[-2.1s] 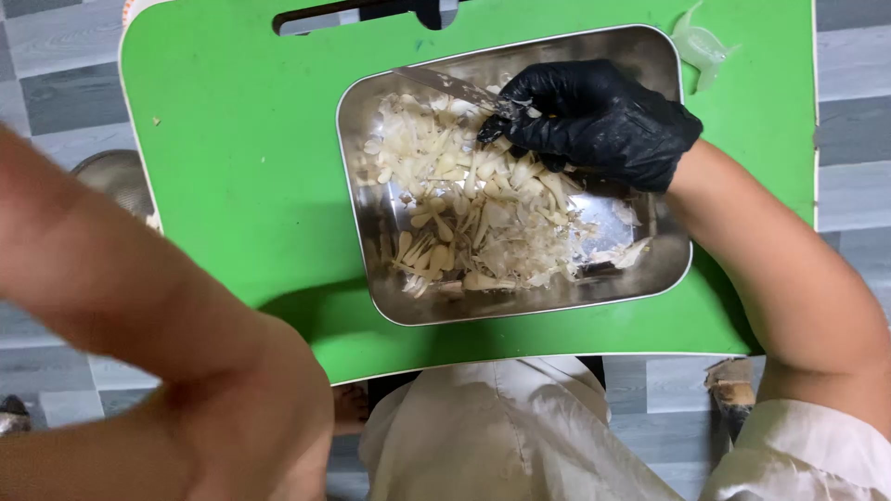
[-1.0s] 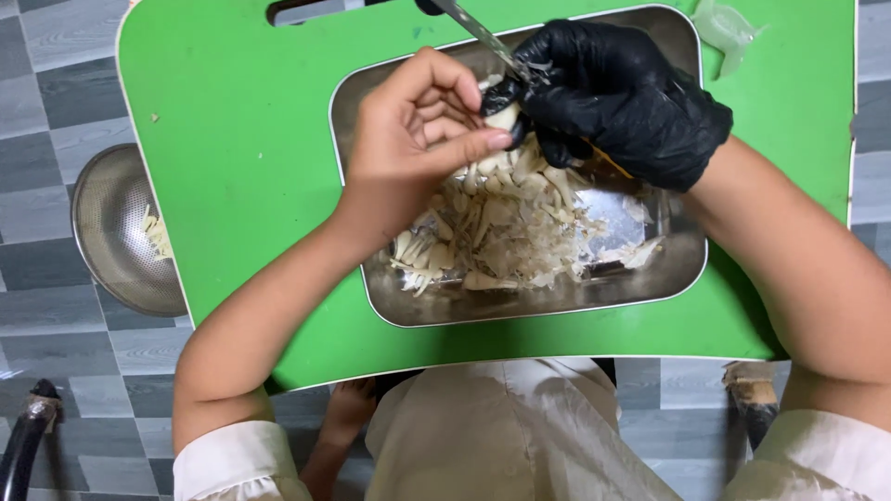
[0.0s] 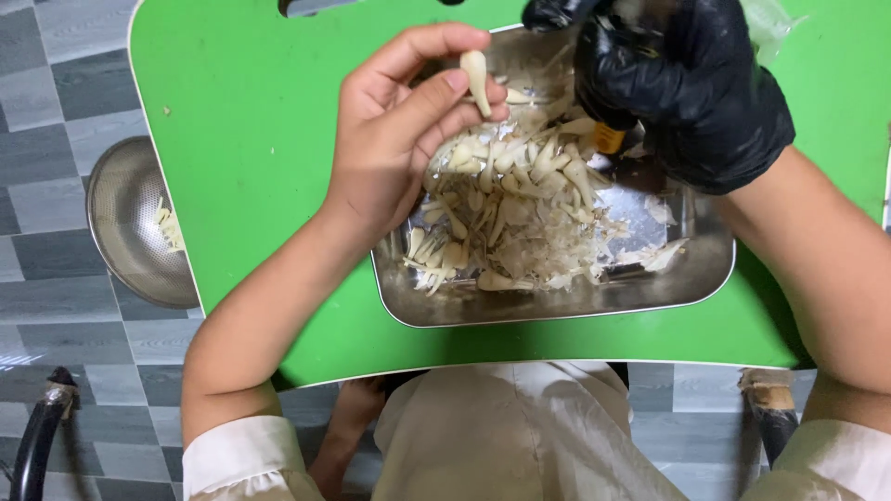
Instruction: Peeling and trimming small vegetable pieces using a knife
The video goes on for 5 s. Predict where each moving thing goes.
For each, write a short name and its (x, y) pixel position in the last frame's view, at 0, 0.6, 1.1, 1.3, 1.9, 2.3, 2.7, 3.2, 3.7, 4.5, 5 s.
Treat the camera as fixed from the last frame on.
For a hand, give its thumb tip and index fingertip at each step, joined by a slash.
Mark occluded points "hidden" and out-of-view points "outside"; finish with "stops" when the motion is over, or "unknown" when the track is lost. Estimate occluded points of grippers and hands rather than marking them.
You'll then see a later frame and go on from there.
small knife with yellow handle: (629, 35) (619, 55) (532, 87) (518, 110) (511, 128) (504, 129) (502, 119) (510, 123) (505, 140) (506, 145) (506, 128)
small white bulb with stem: (476, 78) (480, 113) (471, 84) (471, 73) (482, 86) (486, 90) (482, 83) (484, 88) (481, 95) (482, 102) (482, 103)
left hand: (466, 78)/(480, 39) (481, 134)/(479, 75) (469, 100)/(465, 58) (475, 109)/(465, 53) (478, 113)/(471, 64) (482, 110)/(471, 65) (479, 104)/(469, 58) (478, 104)/(467, 63) (478, 107)/(465, 74) (474, 109)/(462, 81) (476, 117)/(461, 94)
right hand: (552, 108)/(527, 105) (536, 118)/(515, 132) (559, 99)/(511, 25) (530, 141)/outside (518, 146)/(490, 32) (520, 151)/(483, 47) (534, 157)/(497, 46) (542, 155)/(506, 62) (532, 157)/(498, 57) (533, 162)/(492, 59) (537, 147)/(492, 70)

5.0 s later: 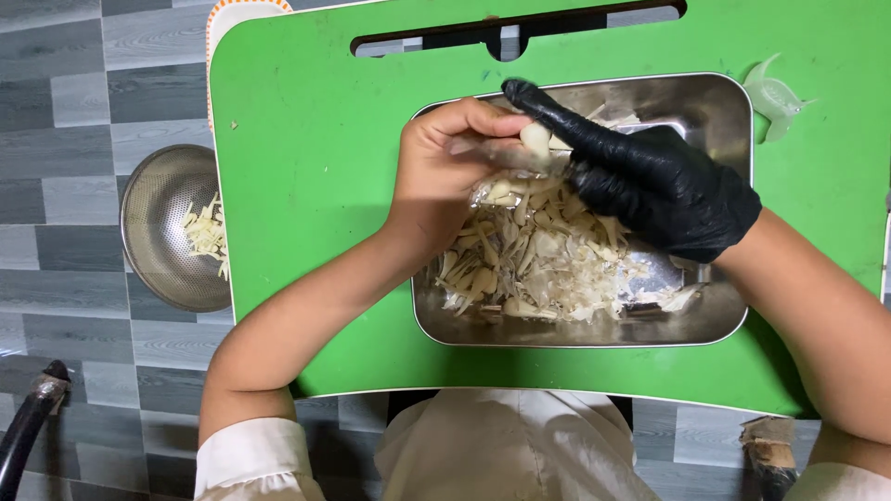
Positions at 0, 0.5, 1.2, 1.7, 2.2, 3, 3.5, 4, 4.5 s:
small knife with yellow handle: (551, 163) (551, 164) (546, 183) (547, 176) (543, 183) (553, 165) (551, 164) (549, 174) (556, 152)
right hand: (577, 182)/(544, 113) (568, 187)/(532, 101) (563, 195)/(528, 95) (563, 192)/(524, 96) (566, 196)/(536, 100) (574, 184)/(534, 112) (579, 185)/(535, 114) (580, 191)/(530, 100) (578, 173)/(536, 99)

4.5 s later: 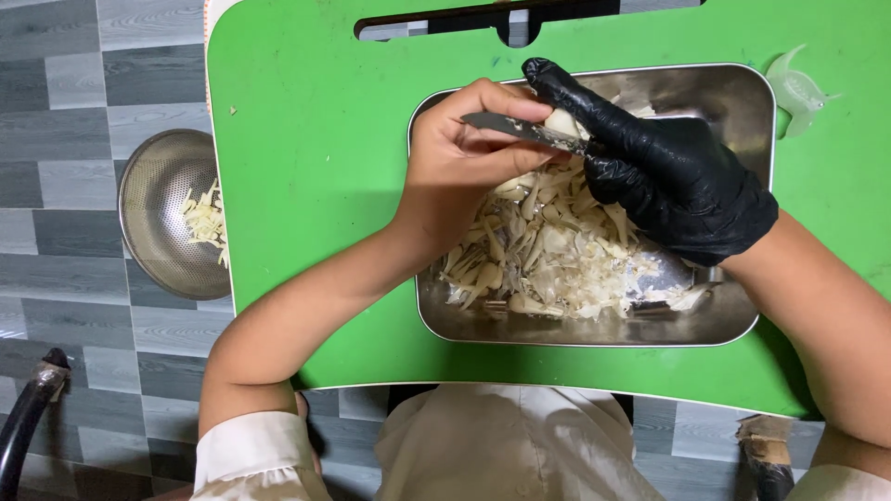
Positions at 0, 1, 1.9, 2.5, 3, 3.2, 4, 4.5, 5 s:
small knife with yellow handle: (571, 143) (560, 151) (590, 119) (589, 122) (591, 118) (603, 106) (598, 131) (597, 115) (598, 131)
small white bulb with stem: (561, 125) (553, 134) (567, 141) (562, 144) (560, 146) (556, 143) (543, 141) (548, 140) (544, 132)
left hand: (553, 156)/(543, 121) (558, 167)/(527, 146) (564, 162)/(565, 124) (559, 164)/(541, 128) (558, 163)/(537, 117) (555, 159)/(541, 119) (558, 163)/(537, 114) (559, 156)/(564, 125) (551, 152)/(537, 102)
right hand: (594, 165)/(552, 86) (585, 164)/(557, 113) (615, 158)/(583, 102) (617, 165)/(579, 99) (616, 164)/(596, 101) (620, 146)/(601, 88) (610, 159)/(605, 104) (610, 146)/(607, 100) (614, 167)/(592, 45)

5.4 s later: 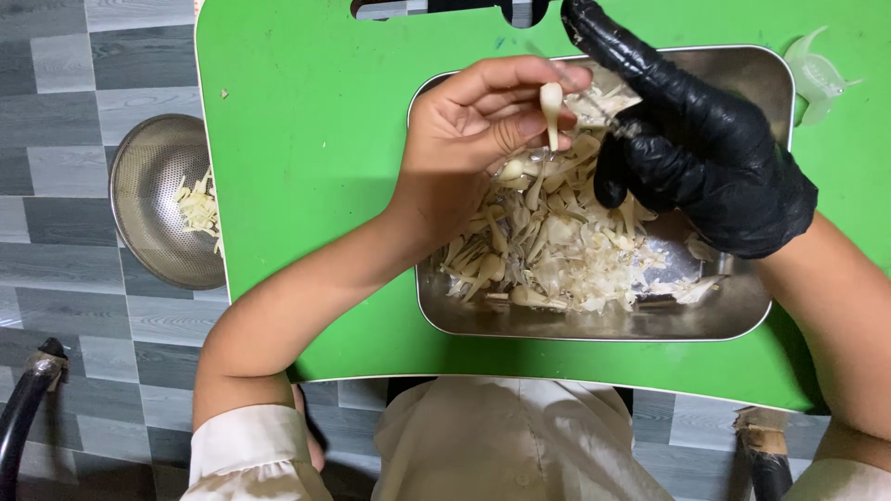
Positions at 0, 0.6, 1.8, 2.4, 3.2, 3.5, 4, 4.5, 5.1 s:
small knife with yellow handle: (607, 120) (576, 159) (577, 152) (584, 147) (615, 92) (612, 99) (591, 113) (602, 99) (792, 70)
small white bulb with stem: (551, 109) (563, 120) (561, 120) (563, 122) hidden hidden hidden hidden hidden
left hand: (554, 122)/(562, 79) (552, 140)/(568, 93) (551, 135)/(552, 104) (553, 134)/(561, 104) unknown
right hand: (632, 159)/(592, 28) (581, 185)/(559, 41) (596, 183)/(561, 80) (592, 177)/(558, 68) (631, 138)/(591, 47) (624, 143)/(585, 49) (615, 153)/(571, 113) (630, 124)/(580, 142) (701, 69)/(692, 26)

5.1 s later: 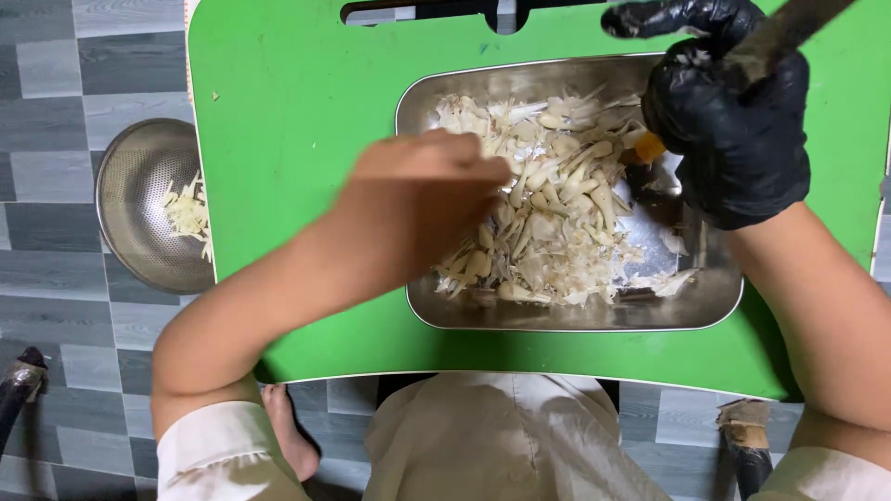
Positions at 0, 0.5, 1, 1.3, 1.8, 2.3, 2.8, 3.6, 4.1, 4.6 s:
small knife with yellow handle: (745, 67) (697, 69) (741, 59) (692, 57) (668, 110) (645, 120) (544, 165) (546, 144) (539, 175) (537, 180)
small white bulb with long stem: hidden hidden (593, 142) (595, 106) (583, 146) (558, 162) (523, 98) (525, 113) (523, 106) (525, 115)
left hand: (466, 191)/(462, 203) (550, 168)/(560, 149) (565, 144)/(558, 142) (559, 137)/(528, 133) (547, 152)/(530, 149) (546, 189)/(559, 135) (516, 110)/(529, 73) (523, 126)/(519, 112) (525, 121)/(521, 99) (525, 130)/(514, 114)
right hand: (664, 66)/(654, 27) (618, 84)/(611, 77) (657, 74)/(625, 27) (632, 69)/(617, 59) (590, 160)/(585, 139) (585, 157)/(591, 95) (559, 174)/(572, 23) (564, 157)/(530, 72) (555, 186)/(526, 52) (554, 182)/(526, 56)

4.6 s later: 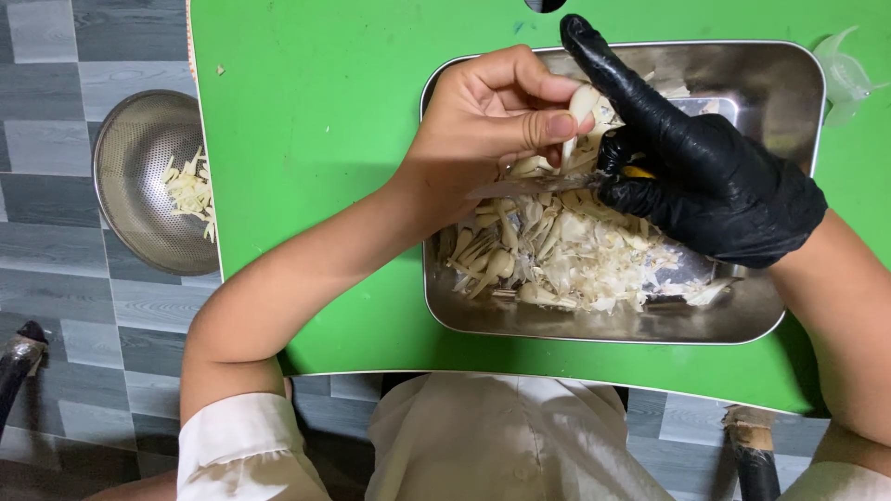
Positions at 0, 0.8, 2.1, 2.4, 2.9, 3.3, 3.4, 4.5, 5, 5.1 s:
small knife with yellow handle: (582, 181) (587, 158) (581, 175) (569, 164) (589, 128) (609, 101) (630, 79) (592, 141) (598, 121) (599, 122)
small white bulb with long stem: (581, 110) (582, 112) (572, 125) (582, 97) (573, 146) (584, 132) (592, 121) (579, 97) stops
left hand: (579, 128)/(566, 108) (578, 131)/(563, 116) (569, 119)/(586, 84) (571, 107)/(590, 85) (580, 133)/(604, 90) (581, 125)/(590, 102) (581, 129)/(601, 113) (566, 101)/(581, 73) (569, 126)/(566, 90) (571, 123)/(571, 87)
right hand: (600, 185)/(581, 41) (611, 163)/(578, 62) (606, 182)/(578, 86) (609, 178)/(566, 132) (634, 148)/(612, 113) (635, 126)/(626, 75) (651, 110)/(639, 56) (606, 158)/(598, 51) (628, 125)/(596, 64) (616, 135)/(598, 63)

